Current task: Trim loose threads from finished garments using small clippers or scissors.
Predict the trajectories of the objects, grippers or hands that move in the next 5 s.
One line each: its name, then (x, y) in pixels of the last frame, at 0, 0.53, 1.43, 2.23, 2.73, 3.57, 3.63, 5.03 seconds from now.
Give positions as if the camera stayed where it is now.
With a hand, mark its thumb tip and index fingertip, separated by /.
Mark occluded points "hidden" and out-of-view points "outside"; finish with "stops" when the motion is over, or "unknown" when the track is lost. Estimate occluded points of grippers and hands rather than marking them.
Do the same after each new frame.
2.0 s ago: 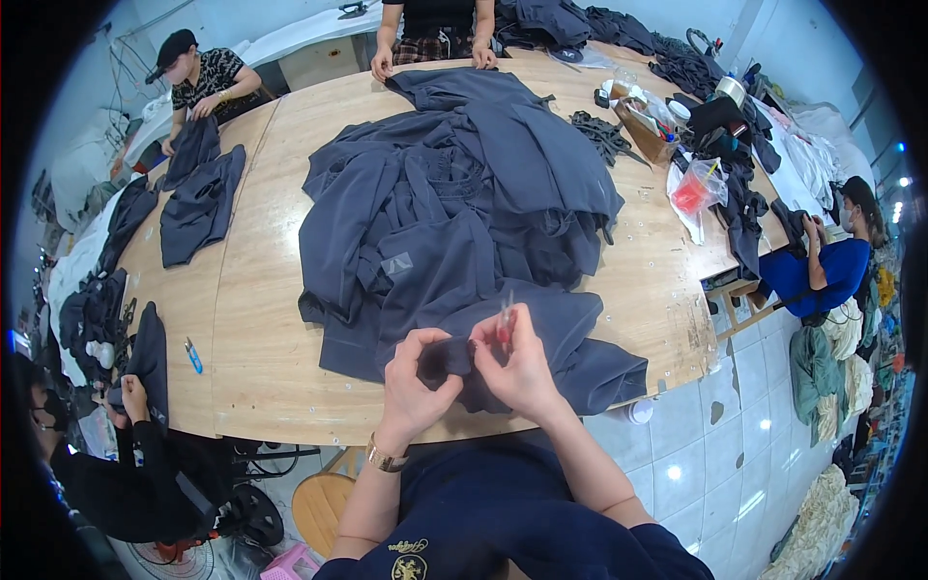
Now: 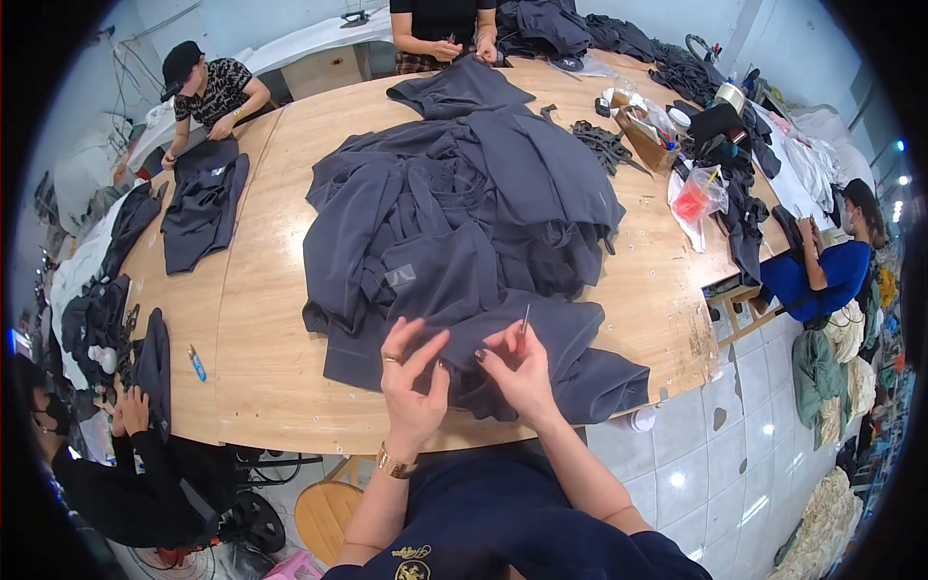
red-handled thread clippers: (522, 332) (519, 347) (478, 369) (477, 369) (492, 337) (566, 306) (569, 308) (533, 293)
dark grey shorts: (471, 336) (471, 336) (469, 337) (469, 338) (469, 339) (475, 341) (474, 341) (450, 287)
left hand: (435, 364)/(432, 326) (462, 363)/(449, 341) (450, 362)/(444, 346) unknown
right hand: (475, 358)/(503, 352) (482, 363)/(505, 356) (466, 380)/(493, 376) (468, 381)/(494, 375) (475, 350)/(490, 352) (538, 319)/(553, 323) (540, 319)/(556, 324) (505, 304)/(518, 286)

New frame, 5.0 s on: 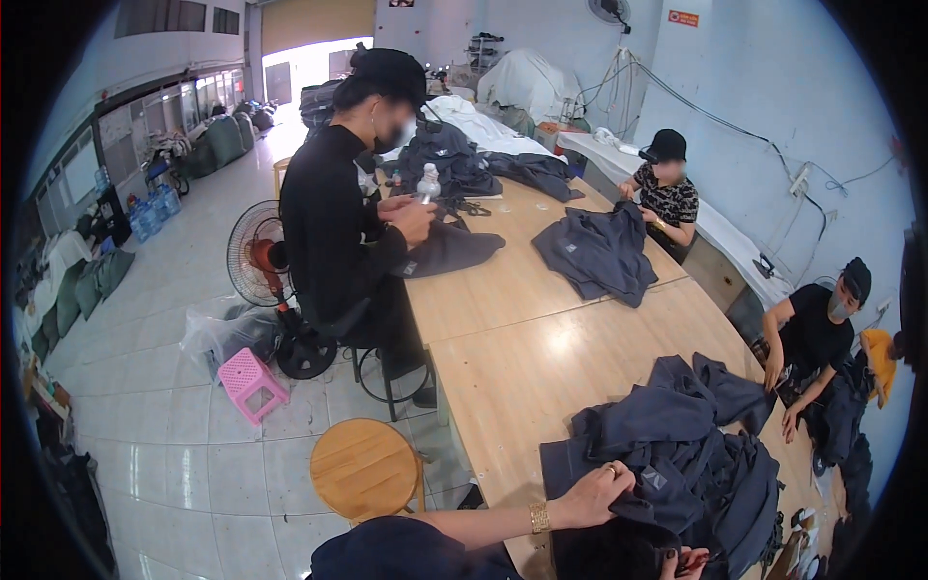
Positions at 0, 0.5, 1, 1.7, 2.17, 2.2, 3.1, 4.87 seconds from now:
red-handled thread clippers: (683, 565) (690, 558) (660, 535) outside outside outside outside hidden
dark grey shorts: (670, 515) (626, 536) (627, 539) (633, 546) (667, 545) (664, 543) (639, 548) (603, 529)
left hand: (621, 510)/(631, 493) (632, 482)/(642, 500) (636, 484)/(647, 508) (617, 525)/(626, 528) (631, 516)/(648, 515) (631, 518)/(646, 519) (615, 511)/(634, 530) (582, 540)/(584, 528)
right hand: (668, 554)/(684, 555) (671, 544)/(678, 556) (644, 533)/(657, 541) (609, 567)/outside outside outside (643, 578)/outside unknown

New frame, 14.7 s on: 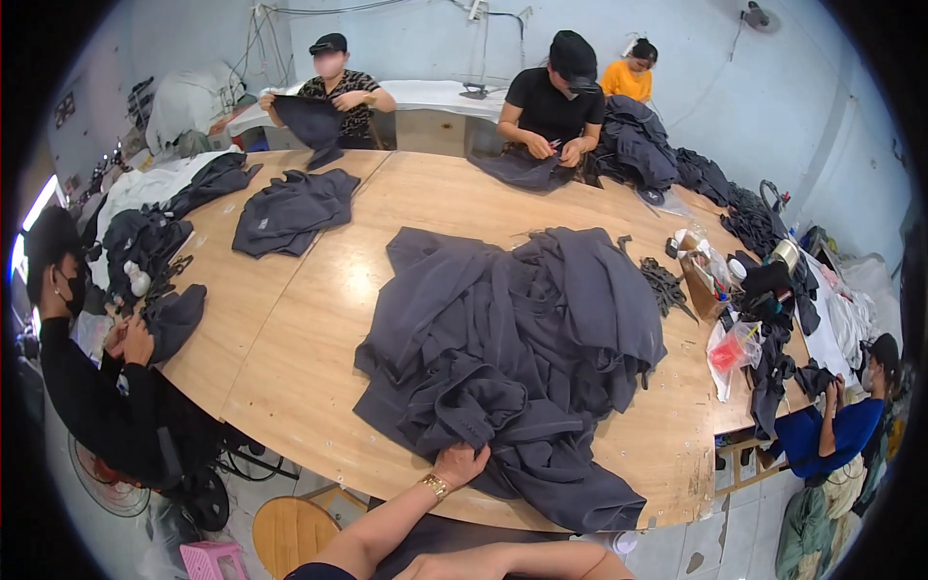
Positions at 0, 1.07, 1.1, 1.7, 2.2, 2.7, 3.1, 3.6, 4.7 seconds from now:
red-handled thread clippers: hidden (550, 442) (543, 438) (555, 449) (533, 437) (523, 446) (514, 452) (504, 460) (512, 450)
dark grey shorts: (493, 418) (465, 440) (465, 440) (462, 435) (454, 438) (447, 445) (444, 443) (459, 448) (461, 443)
left hand: (489, 448)/(478, 441) (424, 416)/(468, 414) (424, 417)/(469, 416) (438, 413)/(468, 409) (435, 423)/(470, 417) (469, 434)/(479, 457) (443, 417)/(474, 414) (442, 439)/(478, 435) (456, 436)/(481, 431)
right hand: outside (518, 442)/(518, 446) (509, 439)/(511, 444) (523, 453)/(521, 464) (498, 434)/(501, 443) (496, 438)/(500, 446) (492, 447)/(497, 454) (479, 452)/(489, 450) (504, 455)/(510, 442)

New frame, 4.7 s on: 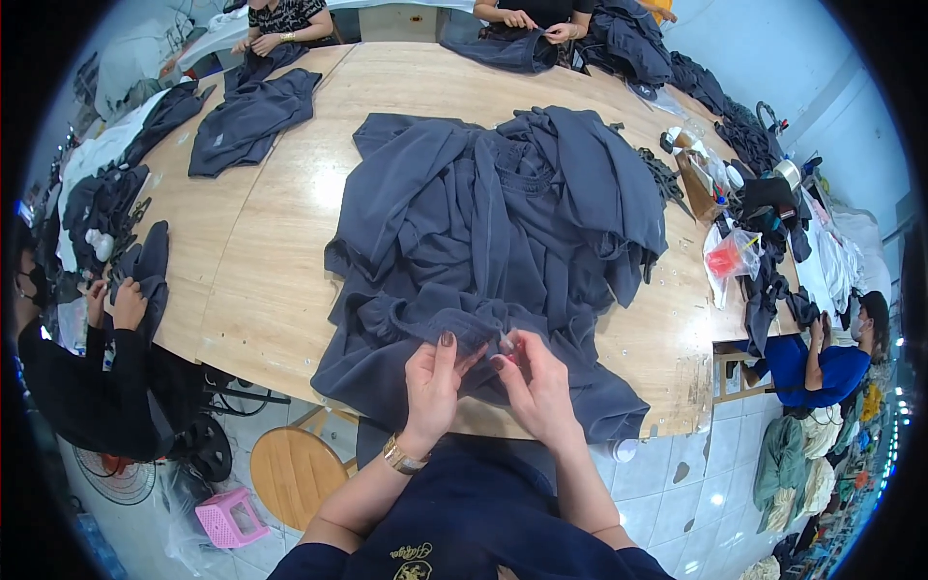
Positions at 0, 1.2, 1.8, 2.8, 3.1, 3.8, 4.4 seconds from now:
red-handled thread clippers: (509, 351) (501, 351) (503, 352) (487, 353) (495, 351) (525, 375) (488, 361)
left hand: (444, 338)/(472, 329) (456, 348)/(467, 378) (456, 351)/(464, 381) (444, 350)/(466, 354) (446, 349)/(467, 357) (441, 348)/(469, 344) (438, 351)/(466, 348)
right hand: (501, 357)/(507, 340) (484, 358)/(493, 345) (486, 358)/(489, 346) (481, 362)/(499, 356) (486, 357)/(501, 357) (490, 369)/(495, 362) (480, 369)/(497, 359)

